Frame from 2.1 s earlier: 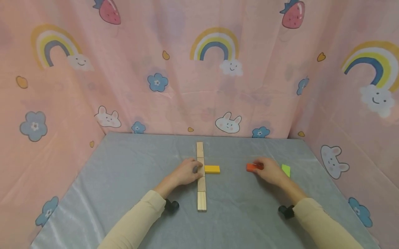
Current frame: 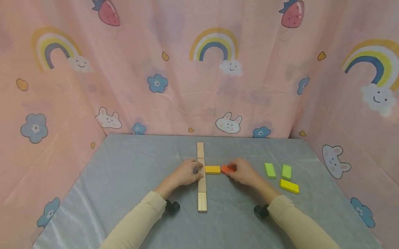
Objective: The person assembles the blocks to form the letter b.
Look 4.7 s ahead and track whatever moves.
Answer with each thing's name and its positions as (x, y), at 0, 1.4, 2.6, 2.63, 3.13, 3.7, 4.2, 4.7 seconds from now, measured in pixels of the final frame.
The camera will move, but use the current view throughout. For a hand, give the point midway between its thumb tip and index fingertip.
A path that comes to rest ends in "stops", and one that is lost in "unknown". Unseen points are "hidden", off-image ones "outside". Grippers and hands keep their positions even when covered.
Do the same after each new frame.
yellow block: (290, 187) (290, 187) (287, 187) (287, 187) (285, 188) (273, 187) (259, 186) (243, 185)
right hand: (232, 170) (255, 175) (292, 185) (292, 185) (287, 188) (275, 187) (261, 185) (246, 185)

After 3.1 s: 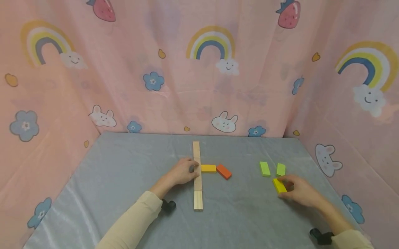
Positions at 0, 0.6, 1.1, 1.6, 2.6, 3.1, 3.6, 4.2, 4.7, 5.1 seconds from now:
yellow block: (280, 186) (269, 185) (254, 184) (240, 183) (236, 184) stops
light green block: (265, 169) (265, 169) (265, 169) (265, 169) (265, 169) (265, 169) (265, 169) (266, 169) (266, 173) (259, 175)
right hand: (282, 186) (270, 186) (256, 183) (242, 183) (239, 184) (249, 176) (262, 164) (265, 167) (266, 173) (260, 175)

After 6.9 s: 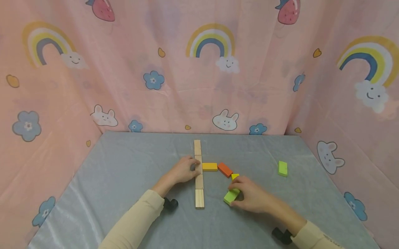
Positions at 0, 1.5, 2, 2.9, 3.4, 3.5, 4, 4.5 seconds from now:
light green block: (283, 169) (283, 169) (283, 169) (283, 167) (277, 167) (274, 167) (258, 169) (242, 173)
right hand: (235, 197) (253, 177) (273, 165) (285, 167) (282, 167) (280, 167) (263, 169) (248, 173)

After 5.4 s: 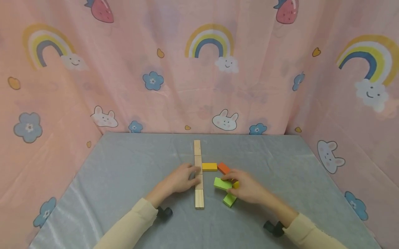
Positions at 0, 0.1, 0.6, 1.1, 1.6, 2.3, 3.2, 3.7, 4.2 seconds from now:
light green block: (223, 185) (222, 186) (215, 194) (213, 200) stops
left hand: (206, 174) (207, 176) (208, 182) stops
right hand: (228, 185) (227, 186) (221, 194) (219, 200) (219, 203) (227, 195) (235, 199) (237, 193) (242, 183)

